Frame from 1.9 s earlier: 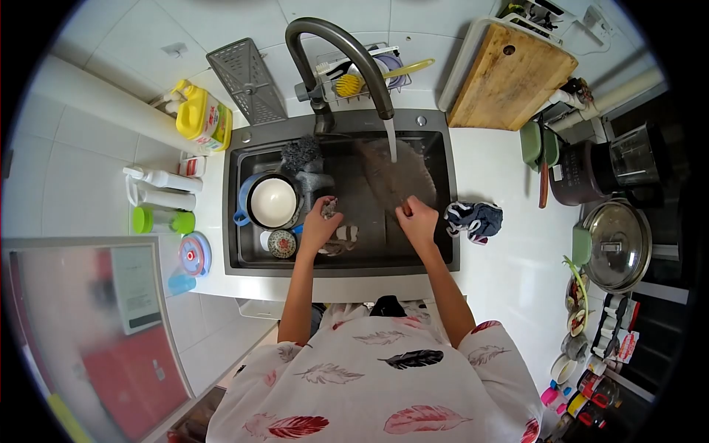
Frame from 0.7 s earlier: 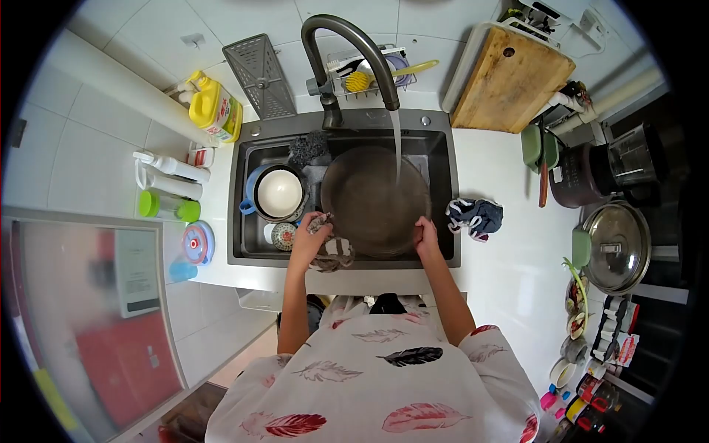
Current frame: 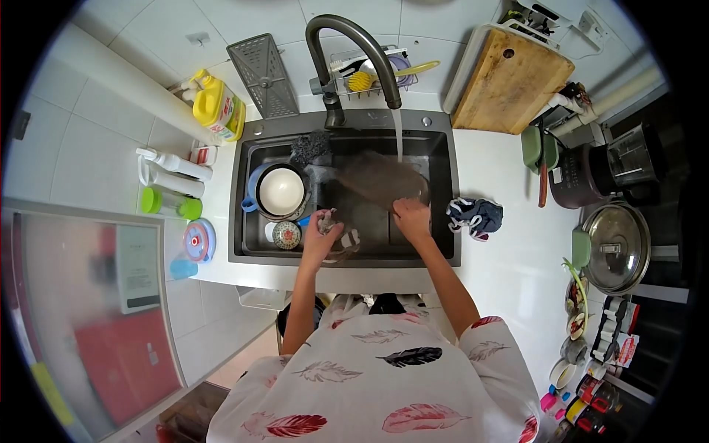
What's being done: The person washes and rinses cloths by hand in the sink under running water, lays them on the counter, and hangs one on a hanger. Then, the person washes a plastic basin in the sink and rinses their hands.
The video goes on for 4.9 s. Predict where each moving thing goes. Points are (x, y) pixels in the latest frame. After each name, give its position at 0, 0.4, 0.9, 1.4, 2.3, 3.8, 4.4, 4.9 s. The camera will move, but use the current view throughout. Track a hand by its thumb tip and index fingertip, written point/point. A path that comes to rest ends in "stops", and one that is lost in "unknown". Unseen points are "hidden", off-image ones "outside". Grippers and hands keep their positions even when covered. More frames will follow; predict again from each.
translucent brown plastic basin: (383, 181) (381, 200) (394, 197) stops
brown and white striped cloth: (339, 237) (372, 199) (406, 185) (385, 192) (400, 173) (389, 190) (378, 207) (379, 208)
navy cloth with white trim: (476, 215) (476, 215) (476, 212) (431, 179) (407, 210) (407, 210) (417, 196) (453, 174)
maroon cloth with white trim: (480, 235) (480, 235) (456, 222) (424, 207) (416, 194) stops
left hand: (341, 225)/(331, 214) (374, 195)/(359, 177) (412, 175)/(407, 162) (389, 170)/(391, 169) (403, 148)/(403, 145) (389, 191)/(387, 179) (373, 215)/(366, 215) (376, 219)/(369, 217)
right hand: (395, 209)/(401, 210) (412, 202)/(417, 206) (470, 225)/(475, 203) (440, 193)/(449, 175) (404, 178)/(414, 153) (396, 183)/(393, 177) (395, 234)/(400, 213) (448, 229)/(459, 215)

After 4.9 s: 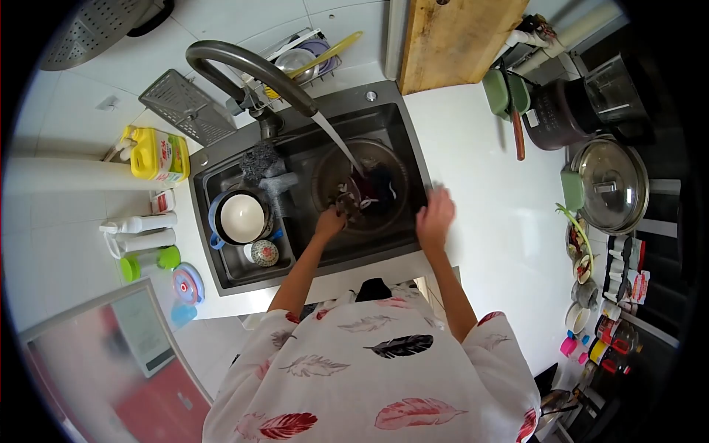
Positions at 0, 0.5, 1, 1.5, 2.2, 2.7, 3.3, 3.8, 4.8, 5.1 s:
brown and white striped cloth: (346, 200) (344, 200) (348, 197) (367, 179) (344, 181) (350, 187) (360, 192) (358, 203) (330, 199) (333, 199)
navy cloth with white trim: (380, 186) (380, 186) (380, 186) (380, 186) (380, 186) (380, 186) (380, 186) (380, 186) (363, 182) (359, 181)
maroon cloth with white trim: (367, 190) (367, 190) (367, 190) (367, 190) (367, 190) hidden hidden hidden (350, 192) (346, 188)
left hand: (345, 213)/(339, 212) (355, 216)/(350, 214) (345, 200)/(338, 201) (375, 144)/(373, 138) (312, 170)/(308, 166) (342, 169)/(358, 168) (343, 172)/(362, 174) (361, 192)/(365, 196) (337, 220)/(338, 200) (333, 205)/(332, 195)
right hand: (421, 209)/(430, 192) (392, 199)/(411, 181) (349, 163)/(346, 169) (363, 181)/(371, 152) (363, 165)/(363, 158) (354, 181)/(350, 170) (377, 162)/(355, 160) (356, 170)/(349, 170) (367, 222)/(360, 202) (358, 223)/(356, 207)

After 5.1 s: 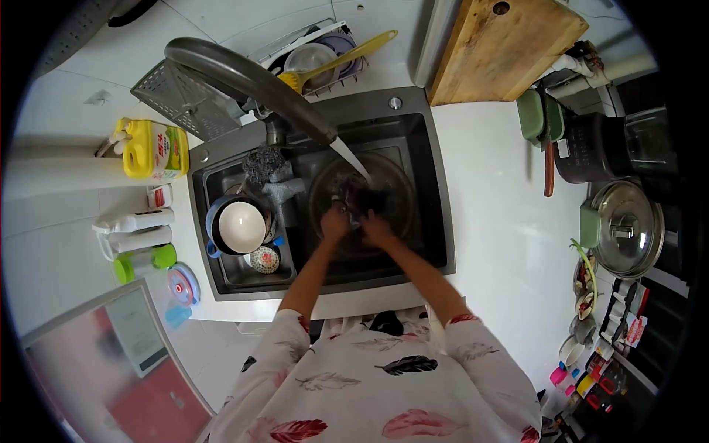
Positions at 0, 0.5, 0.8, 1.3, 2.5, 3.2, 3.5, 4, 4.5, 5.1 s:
brown and white striped cloth: (341, 208) (351, 199) (351, 203) (351, 211) (353, 235) (375, 207) (367, 210) (373, 240) (369, 220) (361, 226)
navy cloth with white trim: (373, 202) (388, 199) (389, 197) (387, 198) (385, 214) stops
left hand: (341, 215)/(341, 204) (365, 217)/(365, 197) (364, 208)/(364, 195) (320, 161)/(317, 165) (339, 203)/(353, 204) (361, 204)/(371, 206) (364, 207)/(367, 207) (367, 215)/(370, 217) (347, 207)/(360, 205) (364, 216)/(360, 216)
right hand: (366, 236)/(366, 218) (371, 219)/(376, 197) (368, 211)/(376, 193) (365, 232)/(369, 204) (360, 227)/(346, 215) (361, 202)/(371, 199) (368, 200)/(367, 202) (378, 209)/(372, 208) (358, 217)/(369, 210) (370, 212)/(363, 215)

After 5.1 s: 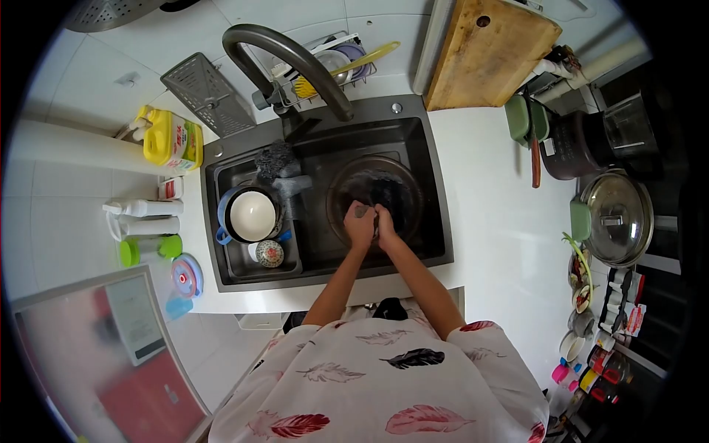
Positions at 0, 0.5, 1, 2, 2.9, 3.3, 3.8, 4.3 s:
brown and white striped cloth: (366, 215) (336, 123) (325, 118) stops
navy cloth with white trim: (390, 195) (390, 195) (384, 197) (365, 198) (366, 211) (367, 216) hidden hidden
maroon cloth with white trim: (369, 192) (364, 201) (354, 204) (360, 202) (356, 208) (357, 212) (366, 223) (363, 231)
left hand: (367, 208)/(364, 208) (352, 202)/(349, 200) (359, 218)/(359, 216) (349, 200)/(368, 196) (358, 202)/(355, 203) (362, 208)/(356, 206) (373, 221)/(367, 211) (365, 220)/(363, 223)
right hand: (374, 204)/(367, 208) (355, 110)/(353, 117) (376, 219)/(377, 202) (349, 209)/(365, 185) (369, 200)/(365, 202) (370, 203)/(356, 207) (371, 211)/(353, 215) (366, 222)/(348, 222)

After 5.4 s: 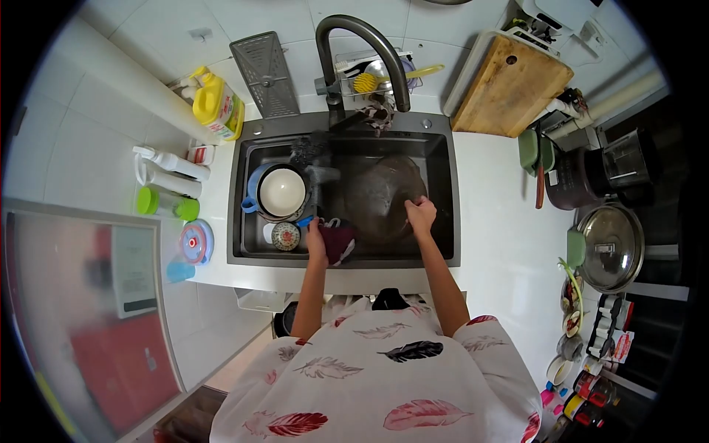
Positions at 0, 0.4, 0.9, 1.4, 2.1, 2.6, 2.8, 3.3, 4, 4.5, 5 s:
translucent brown plastic basin: (383, 198) (417, 185) (397, 201) (378, 206) (419, 186) (396, 200) (383, 203) stops
navy cloth with white trim: (343, 238) (349, 208) hidden hidden (350, 193) (365, 200) (375, 191) (402, 181) (407, 201) stops
maroon cloth with white trim: (337, 241) (347, 219) (357, 151) (352, 164) (332, 211) (347, 218) (359, 210) (386, 198) (404, 172) (406, 187) (407, 179)
left hand: (315, 218)/(324, 220) (336, 190)/(333, 175) (362, 122)/(358, 110) (355, 133)/(352, 122) (320, 178)/(328, 179) (343, 189)/(345, 190) (353, 185)/(354, 185) (385, 182)/(384, 183) (404, 167)/(409, 144) (395, 183)/(395, 165) (384, 183)/(381, 180)
right hand: (410, 202)/(413, 207) (425, 211)/(433, 217) (439, 204)/(444, 208) (421, 215)/(432, 216) (435, 215)/(439, 220) (412, 222)/(415, 223) (417, 204)/(420, 205) (397, 200)/(400, 185) (412, 162)/(409, 160) (401, 163)/(406, 164) (425, 151)/(423, 149)

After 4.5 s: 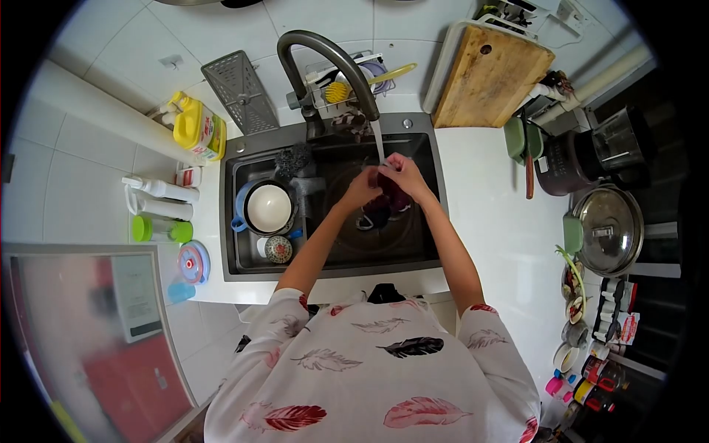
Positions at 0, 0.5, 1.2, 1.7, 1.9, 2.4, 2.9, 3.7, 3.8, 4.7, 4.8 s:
maroon cloth with white trim: (389, 192) (390, 184) (384, 188) (386, 185) (385, 185) (383, 174) (358, 179) (354, 211) (353, 211) (357, 207) (356, 204)
left hand: (378, 189)/(377, 170) (368, 189)/(366, 186) (387, 173)/(391, 171) (383, 166)/(388, 160) (385, 164)/(385, 157) (380, 156)/(375, 150) (338, 177)/(332, 173) (340, 198)/(347, 194) (338, 196)/(344, 193) (360, 195)/(359, 193) (357, 191)/(355, 188)
right hand: (381, 169)/(386, 169) (404, 154)/(402, 152) (391, 188)/(385, 181) (401, 167)/(405, 163) (392, 167)/(396, 165) (380, 179)/(385, 152) (378, 180)/(380, 171) (369, 219)/(369, 212) (372, 218)/(367, 211) (354, 228)/(345, 221) (358, 228)/(347, 219)

